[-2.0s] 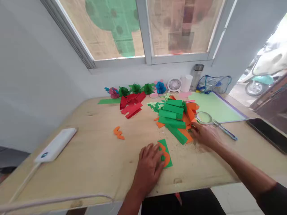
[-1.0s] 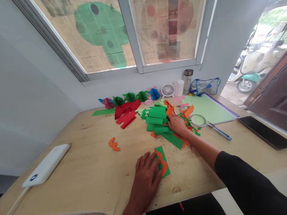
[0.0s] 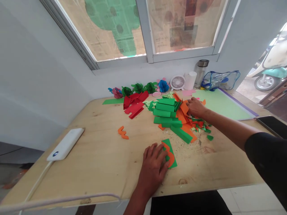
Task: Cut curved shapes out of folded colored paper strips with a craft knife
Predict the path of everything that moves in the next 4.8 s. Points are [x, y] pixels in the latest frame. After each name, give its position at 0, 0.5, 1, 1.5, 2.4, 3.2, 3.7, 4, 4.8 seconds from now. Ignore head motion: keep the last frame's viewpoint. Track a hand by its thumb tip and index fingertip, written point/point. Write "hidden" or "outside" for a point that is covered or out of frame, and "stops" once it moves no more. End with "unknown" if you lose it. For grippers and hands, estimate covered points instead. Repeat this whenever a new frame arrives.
white pen: hidden hidden hidden [203, 124] [175, 134] [175, 136] [175, 136] [175, 137] [177, 139]
left hand: [166, 162]/[169, 155] [167, 161]/[169, 156] [167, 162]/[169, 155] [168, 162]/[169, 154] [166, 159]/[167, 154] [166, 158]/[166, 149] stops
right hand: [187, 111]/[188, 111] [188, 114]/[188, 118] [192, 113]/[192, 114] [218, 122]/[206, 122] [168, 132]/[166, 134] [163, 137]/[164, 139] [163, 138]/[163, 140] [163, 139]/[163, 141] [164, 140]/[164, 142]

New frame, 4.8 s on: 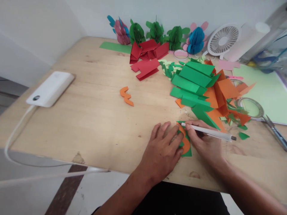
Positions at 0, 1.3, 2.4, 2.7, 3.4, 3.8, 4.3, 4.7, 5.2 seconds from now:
white pen: [208, 131] [214, 144] [218, 152] [218, 153] [219, 149] [219, 146] [222, 153] [224, 156] [226, 161]
right hand: [187, 125]/[184, 127] [192, 134]/[190, 134] [194, 141]/[193, 140] [194, 141]/[193, 142] [194, 141]/[193, 142] [194, 140]/[193, 141] [197, 143]/[195, 145] [199, 146]/[196, 147] [201, 150]/[198, 151]

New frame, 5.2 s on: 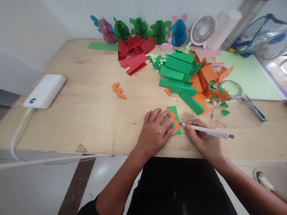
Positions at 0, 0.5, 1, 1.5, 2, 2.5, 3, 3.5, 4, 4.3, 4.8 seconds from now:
white pen: [206, 130] [210, 135] [202, 140] [199, 140] [201, 139] [206, 137] [208, 135] [206, 137] [206, 136] [207, 134] [208, 133]
right hand: [186, 125]/[185, 128] [187, 130]/[185, 132] [180, 136]/[178, 138] [178, 136]/[176, 139] [180, 135]/[178, 138] [183, 133]/[182, 136] [187, 130]/[185, 132] [184, 133]/[183, 136] [185, 132]/[184, 134] [187, 131]/[185, 132] [187, 128]/[186, 130]

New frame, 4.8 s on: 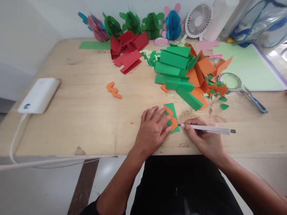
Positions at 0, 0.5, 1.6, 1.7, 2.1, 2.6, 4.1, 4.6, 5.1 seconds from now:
white pen: [207, 128] [207, 127] [192, 140] [190, 141] [188, 141] [188, 141] [188, 141] [194, 115] [189, 112]
right hand: [185, 125]/[184, 127] [185, 123]/[184, 126] [179, 127]/[171, 120] [179, 128]/[171, 121] [178, 129]/[171, 121] [178, 129]/[170, 122] [177, 128]/[171, 121] [175, 111]/[172, 110] [171, 110]/[170, 111]

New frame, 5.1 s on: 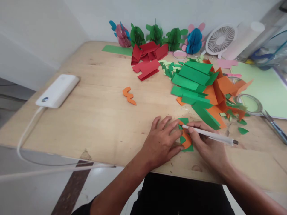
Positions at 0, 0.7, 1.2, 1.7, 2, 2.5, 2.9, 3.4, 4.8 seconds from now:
white pen: [209, 134] [206, 134] [207, 136] [210, 140] [212, 141] [213, 141] [211, 134] stops
right hand: [188, 128]/[186, 128] [187, 128]/[184, 128] [188, 129]/[185, 129] [190, 132]/[188, 132] [192, 133]/[189, 133] [193, 133]/[190, 134] [191, 129]/[189, 131] [191, 128]/[188, 131] [188, 129]/[185, 132]

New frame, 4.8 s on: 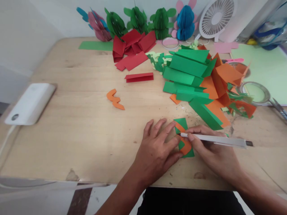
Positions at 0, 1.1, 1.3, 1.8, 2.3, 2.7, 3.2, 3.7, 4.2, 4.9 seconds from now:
white pen: [215, 139] [214, 140] [222, 143] [216, 183] [225, 174] [220, 173] [221, 166] [217, 165] [218, 167] [225, 170]
right hand: [187, 134]/[183, 137] [189, 132]/[185, 133] [192, 135]/[188, 132] [197, 163]/[189, 151] [198, 160]/[189, 149] [195, 158]/[187, 149] [190, 152]/[185, 146] [188, 152]/[183, 147] [189, 153]/[183, 148] [195, 155]/[189, 150]

